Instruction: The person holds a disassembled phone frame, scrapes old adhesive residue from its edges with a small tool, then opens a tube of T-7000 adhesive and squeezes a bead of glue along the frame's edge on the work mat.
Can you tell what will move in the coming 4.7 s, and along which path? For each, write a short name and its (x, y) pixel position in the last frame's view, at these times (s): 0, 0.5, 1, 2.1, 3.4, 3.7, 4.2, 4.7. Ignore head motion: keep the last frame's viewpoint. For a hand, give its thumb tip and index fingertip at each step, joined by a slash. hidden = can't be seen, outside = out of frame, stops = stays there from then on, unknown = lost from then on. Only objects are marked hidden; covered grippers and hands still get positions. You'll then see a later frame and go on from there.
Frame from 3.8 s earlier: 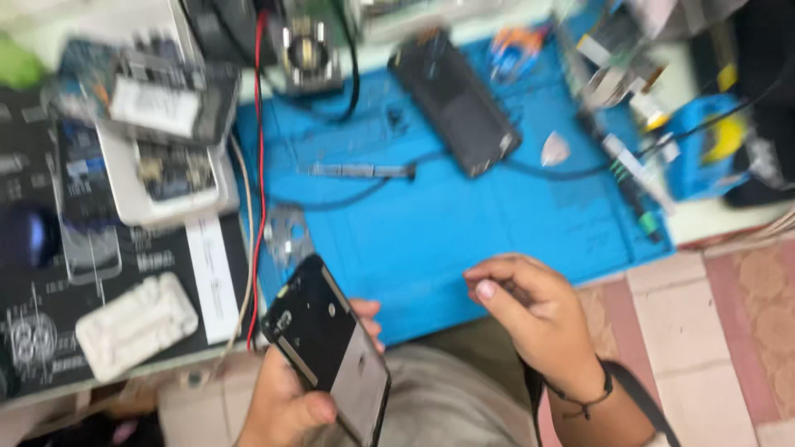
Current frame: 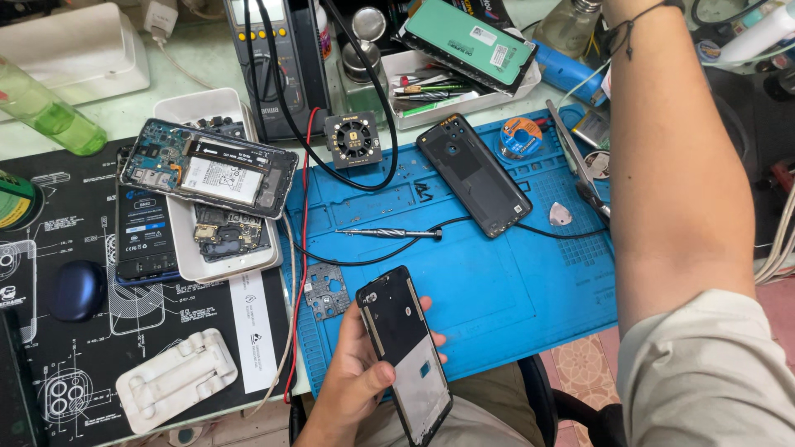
black and silver phone frame: (404, 356) (411, 376) (422, 385) (431, 404) (433, 411) (433, 412) (435, 413) (433, 419)
small scraper blade: hidden (552, 186) (429, 312) (426, 325) (430, 333) (428, 335) (427, 343) (426, 350)
left hand: (388, 363)/(383, 284) (398, 425)/(380, 303) outside/(407, 311) outside/(416, 326) outside/(397, 340) outside/(397, 345) outside/(401, 354) outside/(399, 361)
right hand: outside (575, 238)/(570, 222) (456, 315)/(449, 294) (452, 326)/(446, 312) (451, 344)/(449, 322) (450, 344)/(449, 325) (447, 349)/(444, 332) (444, 355)/(451, 339)

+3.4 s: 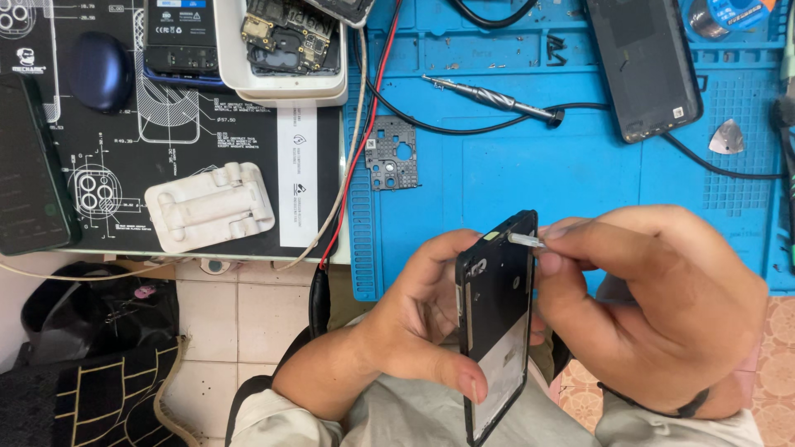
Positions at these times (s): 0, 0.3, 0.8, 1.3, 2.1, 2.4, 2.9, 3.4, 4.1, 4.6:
black and silver phone frame: (497, 327) (497, 328) (497, 329) (494, 334) (490, 351) stops
small scraper blade: (527, 240) (522, 242) (519, 251) (516, 259) (549, 264) (534, 259) (518, 265) (515, 267) (517, 270) (520, 271)
left hand: (475, 390)/(475, 236) (477, 393)/(474, 242) (478, 396)/(475, 254) (473, 408)/(471, 261) (452, 412)/(474, 245) (449, 423)/(489, 244) (452, 425)/(486, 260) (459, 432)/(482, 265) (457, 432)/(476, 264) (459, 431)/(476, 263)
right hand: (548, 260)/(566, 233) (545, 260)/(562, 238) (540, 265)/(555, 245) (535, 271)/(561, 256) (558, 268)/(588, 251) (550, 273)/(590, 267) (536, 277)/(575, 267) stops

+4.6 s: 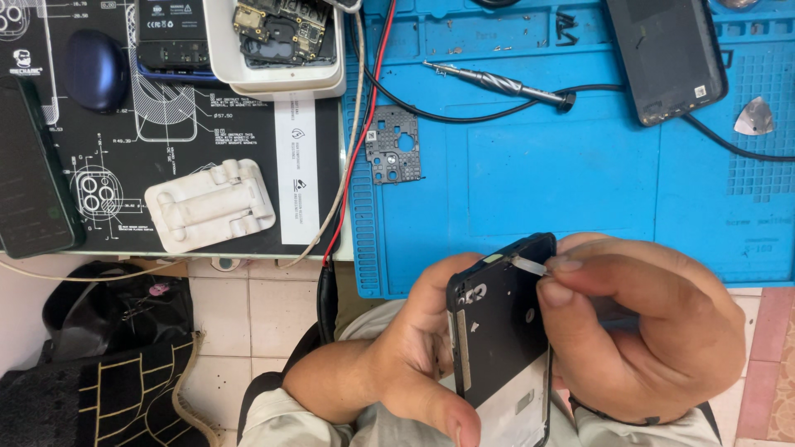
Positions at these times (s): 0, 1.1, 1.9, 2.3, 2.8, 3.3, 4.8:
black and silver phone frame: (502, 355) (508, 359) (502, 358) (483, 368) (507, 398) (500, 371) (450, 247)
small scraper blade: (529, 266) (534, 268) (535, 266) (522, 255) (615, 291) (609, 291) hidden
left hand: (467, 433)/(483, 258) (471, 435)/(493, 262) (455, 425)/(493, 254) (427, 420)/(469, 231) (417, 437)/(504, 239) (401, 391)/(473, 247) (421, 224)/(436, 155)
right hand: (548, 276)/(584, 266) (553, 274)/(589, 271) (547, 279)/(588, 270) (548, 277)/(586, 258) (637, 319)/(690, 290) (630, 316)/(681, 292) unknown

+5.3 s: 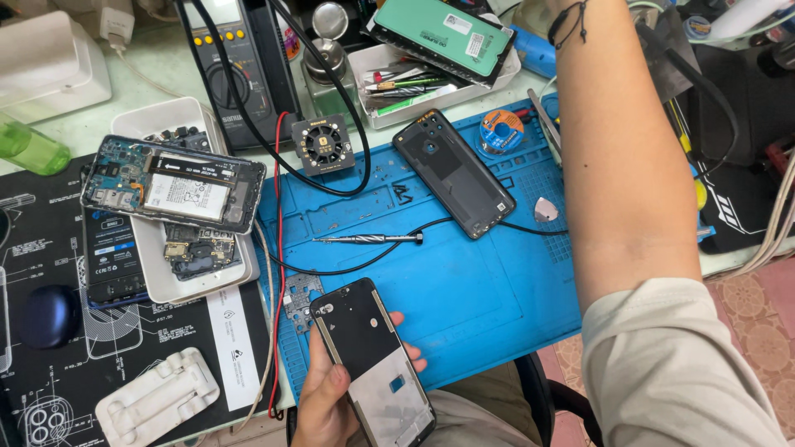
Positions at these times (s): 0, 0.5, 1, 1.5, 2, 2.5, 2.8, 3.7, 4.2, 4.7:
black and silver phone frame: (373, 365) (368, 377) (325, 409) (292, 407) (299, 416) (293, 414) (322, 413) (329, 416) (341, 408) (472, 304)
left hand: (339, 361)/(349, 300) (358, 407)/(346, 300) outside/(327, 325) outside/(292, 324) outside/(304, 325) outside/(300, 324) outside/(319, 333) outside/(338, 340) outside/(307, 349) outside/(344, 377)

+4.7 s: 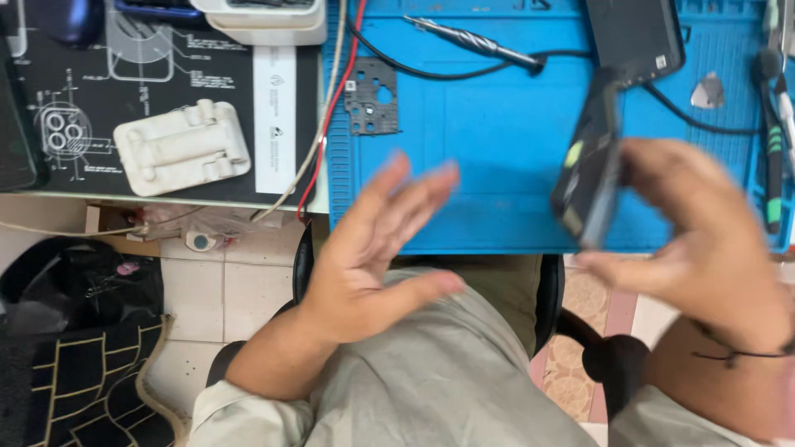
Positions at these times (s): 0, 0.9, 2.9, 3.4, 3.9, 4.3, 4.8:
black and silver phone frame: (589, 161) (520, 170) stops
yellow T-7000 glue tube: hidden outside outside (579, 314) (594, 305) (580, 300) (688, 247)
small white glue cap: hidden hidden hidden hidden (476, 323) (463, 313) (285, 140)
left hand: (443, 311)/(401, 189) (402, 259)/(390, 236) (510, 372)/(523, 303) (503, 344)/(496, 279) (473, 328)/(468, 324) (473, 333)/(469, 328) (312, 161)/(300, 145)
right hand: (576, 258)/(619, 142) (614, 201)/(643, 133) (784, 308)/(786, 273) (516, 339)/(503, 300) (518, 358)/(527, 302) (517, 355)/(526, 306) (696, 288)/(676, 254)

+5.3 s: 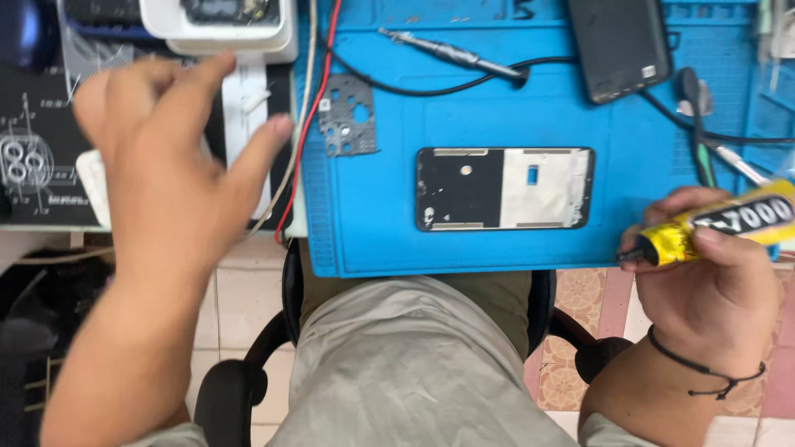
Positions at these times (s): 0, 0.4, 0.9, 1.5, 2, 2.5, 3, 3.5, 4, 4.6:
yellow T-7000 glue tube: (720, 226) (639, 188) (675, 178) (660, 176) stops
phone display panel with orange flex cable: hidden hidden hidden hidden hidden outside outside (611, 345) (613, 394) (625, 398)
left hand: (272, 142)/(231, 84) (340, 385)/(375, 336) (347, 289)/(341, 269) (332, 290)/(322, 267) (345, 252)/(336, 240) (417, 267)/(404, 239) (421, 317)/(435, 284) (642, 381)/(662, 323) (597, 398)/(625, 357) (602, 403)/(620, 375)
right hand: (706, 242)/(680, 217) (624, 227)/(636, 172) (634, 213)/(645, 143) (562, 298)/(545, 212) (593, 385)/(570, 345) outside outside (579, 405)/(579, 376) (666, 401)/(736, 353) (690, 401)/(720, 349)

